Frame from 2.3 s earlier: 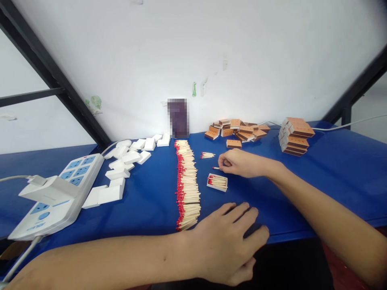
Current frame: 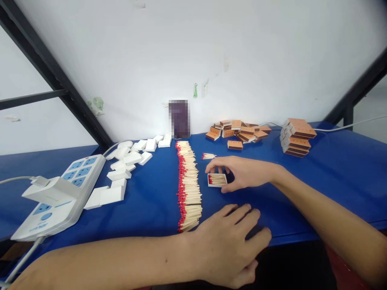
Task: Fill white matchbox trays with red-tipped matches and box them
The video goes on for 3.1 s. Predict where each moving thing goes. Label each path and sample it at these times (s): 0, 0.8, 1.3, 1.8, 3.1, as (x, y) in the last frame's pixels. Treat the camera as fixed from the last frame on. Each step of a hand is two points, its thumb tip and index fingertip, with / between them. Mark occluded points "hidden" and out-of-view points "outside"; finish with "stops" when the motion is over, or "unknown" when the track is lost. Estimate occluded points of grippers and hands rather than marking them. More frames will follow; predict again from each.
right hand: (225, 191)/(209, 174) (213, 160)/(207, 160) (212, 160)/(206, 158) (210, 160)/(206, 156) (211, 160)/(209, 161)

